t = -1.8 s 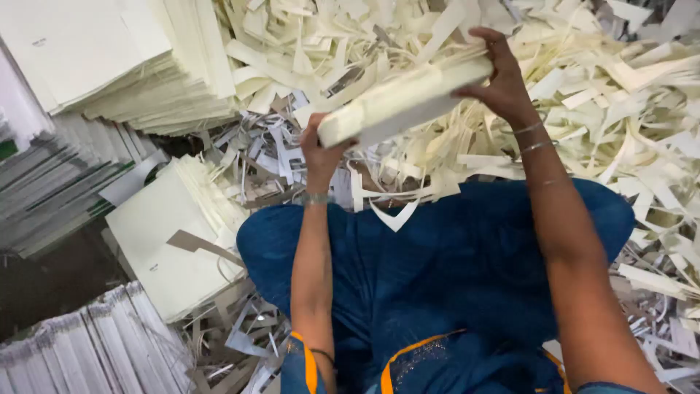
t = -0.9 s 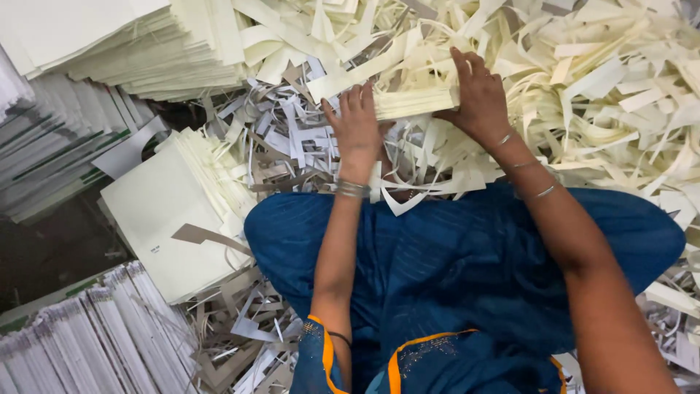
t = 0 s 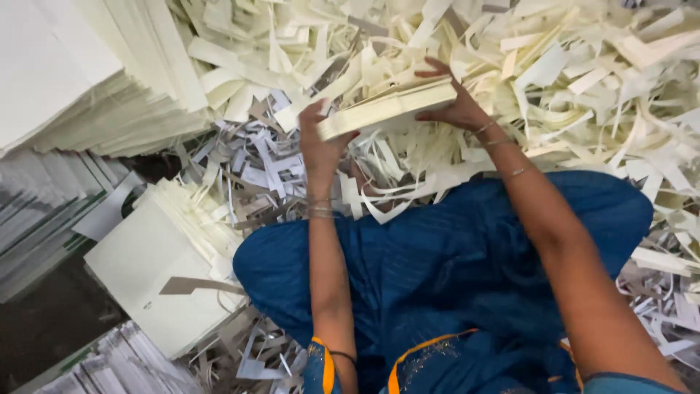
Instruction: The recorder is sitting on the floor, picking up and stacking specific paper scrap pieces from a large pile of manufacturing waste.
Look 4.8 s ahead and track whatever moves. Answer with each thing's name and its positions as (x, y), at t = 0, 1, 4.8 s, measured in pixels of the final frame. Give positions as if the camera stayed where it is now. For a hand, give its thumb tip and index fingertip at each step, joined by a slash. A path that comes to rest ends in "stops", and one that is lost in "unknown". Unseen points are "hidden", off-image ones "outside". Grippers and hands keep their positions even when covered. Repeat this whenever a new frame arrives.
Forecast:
left hand: (358, 130)/(326, 103) (323, 121)/(326, 114) outside/(297, 390)
right hand: (422, 121)/(429, 62) (451, 96)/(449, 86) unknown

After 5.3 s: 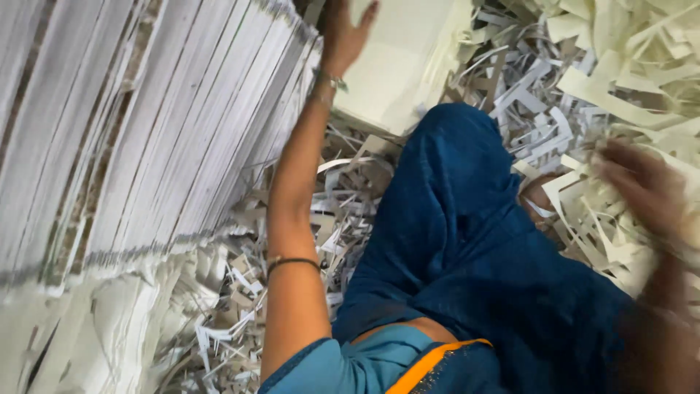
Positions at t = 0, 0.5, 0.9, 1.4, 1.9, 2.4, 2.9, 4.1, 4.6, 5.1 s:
stack of cream sheets with edge trim: (399, 57) (378, 74) (378, 75) (379, 81) (391, 101) outside outside outside outside outside
cream sheet with small printed mark: hidden hidden hidden hidden hidden (489, 41) (540, 29) stops
plain cream sheet: hidden hidden hidden hidden hidden (682, 43) outside outside outside outside
left hand: (377, 5)/outside (355, 36)/(334, 47) (355, 38)/(336, 44) (357, 44)/(336, 45) (360, 47)/(363, 56) (654, 136)/(645, 97) outside (681, 219)/outside (678, 230)/outside (662, 191)/(675, 174)
right hand: (567, 150)/(565, 136) (394, 83)/(437, 60) (416, 75)/(433, 79) (385, 89)/(392, 87) (431, 132)/(428, 106) (689, 203)/outside outside outside outside unknown

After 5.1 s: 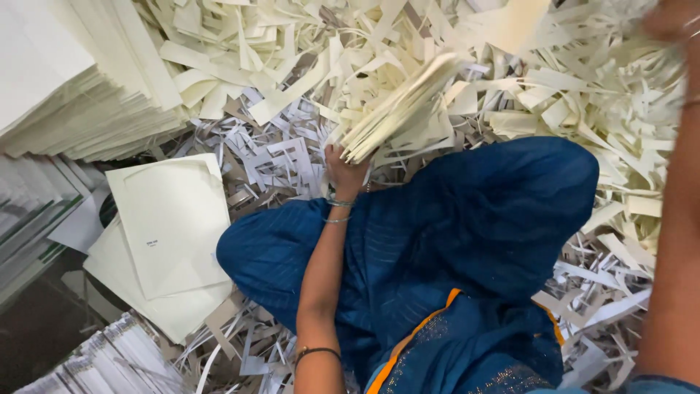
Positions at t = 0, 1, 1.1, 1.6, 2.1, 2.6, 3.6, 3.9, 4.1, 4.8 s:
stack of cream sheets with edge trim: (399, 107) (358, 91) (379, 97) (402, 83) (387, 93) (380, 77) (415, 117) (415, 113) (414, 111) (420, 130)
plain cream sheet: (404, 69) (552, 13) stops
left hand: (371, 151)/(361, 139) (358, 127)/(342, 115) (356, 132)/(324, 112) (351, 131)/(345, 120) (349, 117)/(339, 109) (350, 118)/(341, 112) (398, 118)/(390, 106) (394, 108)/(388, 98) (389, 106)/(380, 96) (398, 104)/(396, 117)

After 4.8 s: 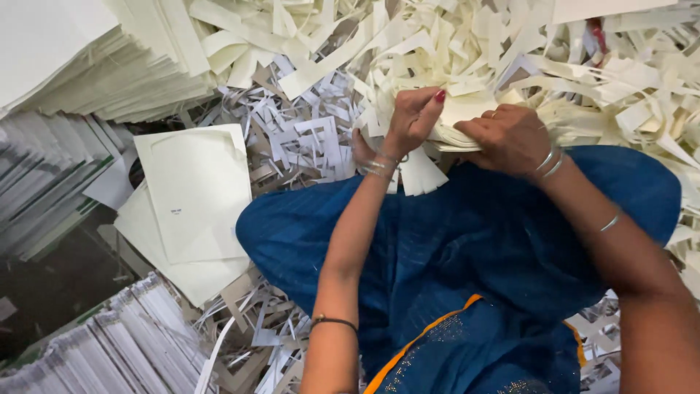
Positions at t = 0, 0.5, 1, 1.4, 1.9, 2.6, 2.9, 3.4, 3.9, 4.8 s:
stack of cream sheets with edge trim: (457, 123) (462, 112) (458, 93) (458, 92) (464, 98) (484, 100) (478, 102) (481, 84) (438, 98) (428, 100)
left hand: (438, 92)/(433, 106) (318, 101)/(328, 100) (499, 115)/(490, 85) (459, 93)/(461, 92) (322, 92)/(315, 92) (462, 85)/(459, 75) (447, 106)/(426, 94) (396, 116)/(318, 42) (376, 133)/(371, 114) (374, 130)/(373, 118)
right hand: (467, 154)/(461, 126) (516, 120)/(537, 96) (499, 110)/(518, 86) (489, 110)/(516, 79) (515, 92)/(549, 65) (499, 103)/(536, 63) (500, 101)/(533, 59) (530, 97)/(546, 74) (497, 99)/(508, 53) (488, 133)/(508, 48)

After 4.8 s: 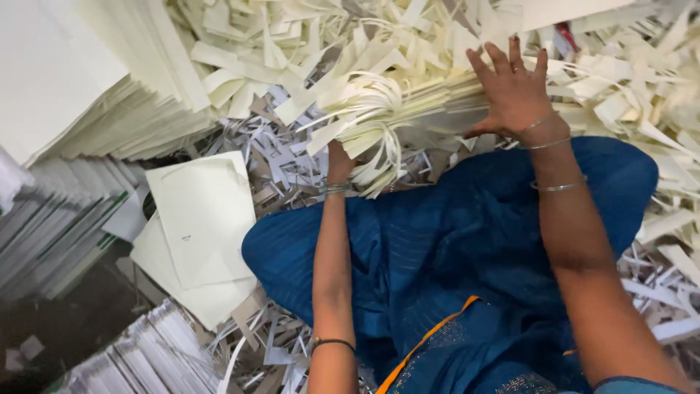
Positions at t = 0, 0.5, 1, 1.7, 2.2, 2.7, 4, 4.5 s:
stack of cream sheets with edge trim: (407, 109) (399, 98) (406, 89) (395, 90) (405, 89) (409, 93) (399, 107) (402, 100)
left hand: (363, 144)/(360, 132) (358, 133)/(339, 110) (362, 131)/(352, 117) (360, 132)/(351, 116) (360, 132)/(354, 118) (360, 136)/(357, 124) (351, 149)/(348, 137) (348, 144)/(346, 134)
right hand: (461, 133)/(468, 54) (470, 89)/(494, 21) (457, 82)/(465, 61) (456, 65)/(457, 63) (482, 65)/(482, 45) (480, 65)/(484, 60) (442, 97)/(446, 93) (457, 99)/(451, 63)

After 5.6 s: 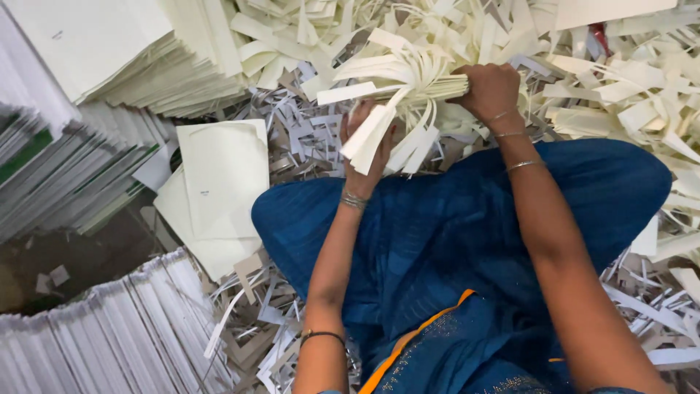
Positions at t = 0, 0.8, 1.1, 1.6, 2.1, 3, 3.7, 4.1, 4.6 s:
left hand: (392, 128)/(383, 110) (406, 140)/(404, 103) (405, 128)/(412, 105) (403, 126)/(411, 107) (381, 120)/(379, 105) (387, 130)/(391, 120) (395, 127)/(398, 111) (399, 129)/(400, 109) (387, 120)/(383, 109)
right hand: (443, 100)/(454, 83) (447, 104)/(458, 85) (446, 98)/(457, 82) (447, 98)/(457, 84) (448, 102)/(457, 87) (446, 105)/(457, 89) (449, 104)/(462, 85) (449, 103)/(465, 86) (445, 108)/(465, 92)

